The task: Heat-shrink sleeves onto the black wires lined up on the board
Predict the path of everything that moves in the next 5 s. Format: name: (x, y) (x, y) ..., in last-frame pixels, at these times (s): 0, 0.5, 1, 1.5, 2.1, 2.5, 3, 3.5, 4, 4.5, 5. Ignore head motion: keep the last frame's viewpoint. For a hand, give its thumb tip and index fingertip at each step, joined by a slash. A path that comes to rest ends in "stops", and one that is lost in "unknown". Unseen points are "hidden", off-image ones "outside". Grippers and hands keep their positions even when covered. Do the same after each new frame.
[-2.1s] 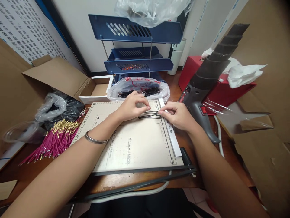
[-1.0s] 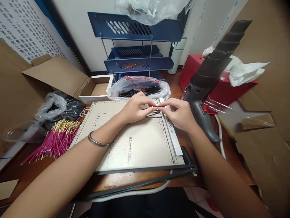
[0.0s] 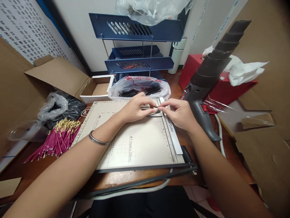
left hand: (157, 110)/(157, 109) (156, 107)/(157, 108) (156, 107)/(157, 107) (155, 106)/(154, 107) (155, 101)/(148, 108) (154, 100)/(143, 109) (151, 100)/(146, 107) (154, 115)/(150, 115) (153, 112)/(151, 113) (155, 112)/(153, 111) (156, 106)/(155, 108)
right hand: (159, 107)/(158, 108) (159, 107)/(158, 108) (160, 106)/(160, 107) (160, 106)/(160, 109) (161, 106)/(162, 109) (162, 106)/(164, 108) (158, 118)/(160, 119) (160, 116)/(160, 118) (160, 111)/(159, 113) (158, 111)/(160, 114) (158, 108)/(157, 107)

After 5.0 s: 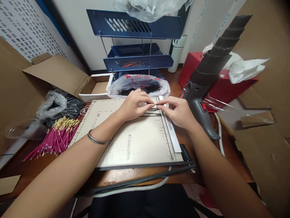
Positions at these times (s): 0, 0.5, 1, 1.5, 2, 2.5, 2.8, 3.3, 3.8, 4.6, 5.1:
left hand: (155, 105)/(154, 107) (155, 105)/(154, 107) (155, 106)/(153, 109) (156, 105)/(153, 107) (154, 103)/(150, 105) (154, 100)/(149, 106) (149, 95)/(149, 101) (151, 109)/(151, 110) (153, 106)/(152, 108) (157, 104)/(156, 106) (158, 105)/(156, 107)

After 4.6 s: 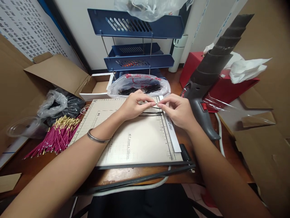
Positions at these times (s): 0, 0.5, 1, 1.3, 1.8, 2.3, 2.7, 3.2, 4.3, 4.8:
left hand: (157, 103)/(156, 105) (158, 104)/(156, 106) (156, 102)/(149, 106) (157, 103)/(147, 108) (157, 107)/(154, 106) (154, 103)/(153, 104) (155, 102)/(153, 103) (156, 104)/(155, 105) (156, 104)/(157, 105) (155, 107)/(156, 110)

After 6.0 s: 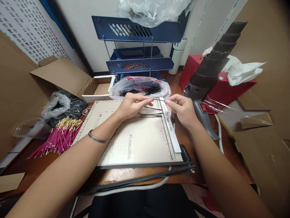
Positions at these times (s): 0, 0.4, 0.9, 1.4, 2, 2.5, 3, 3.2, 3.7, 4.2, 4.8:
black wire with sleeve: (157, 100) (157, 99) (151, 105) hidden hidden hidden hidden hidden hidden hidden hidden
left hand: (154, 100)/(153, 104) (154, 100)/(152, 105) (148, 89)/(150, 98) (149, 105)/(148, 107) (151, 110)/(149, 111) (154, 111)/(149, 111) (154, 112)/(150, 111) (155, 111)/(150, 111) (155, 112)/(151, 112) stops
right hand: (164, 102)/(168, 104) (164, 101)/(168, 103) (161, 105)/(163, 106) (158, 111)/(157, 111) (160, 109)/(159, 109) (160, 110)/(159, 111) (161, 114)/(159, 112) (160, 113)/(159, 108) (159, 111)/(158, 100) (158, 109)/(158, 102) (163, 111)/(159, 104)

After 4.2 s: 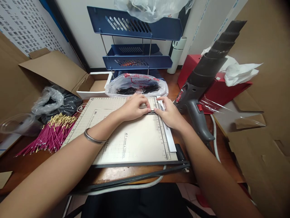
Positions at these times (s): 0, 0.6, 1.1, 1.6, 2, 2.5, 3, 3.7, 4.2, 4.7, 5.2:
bunch of black wires: (151, 112) (153, 112) (151, 110) (151, 106) (151, 106) (153, 107) (154, 106) (153, 106) (154, 106) (152, 107) (149, 107)
left hand: (151, 109)/(148, 110) (152, 110)/(149, 111) (150, 113)/(149, 112) (149, 106)/(147, 107) (151, 109)/(150, 106) (156, 113)/(152, 109) (163, 122)/(154, 106) (150, 109)/(153, 103) (156, 112)/(155, 103) (159, 120)/(151, 105) (150, 103)/(149, 105)
right hand: (155, 108)/(156, 100) (160, 110)/(156, 103) (159, 113)/(158, 109) (158, 108)/(156, 103) (159, 106)/(154, 105) (159, 106)/(154, 105) (162, 103)/(158, 101) (159, 105)/(156, 105) (158, 106)/(155, 106) (160, 104)/(157, 102) (154, 99)/(156, 94)

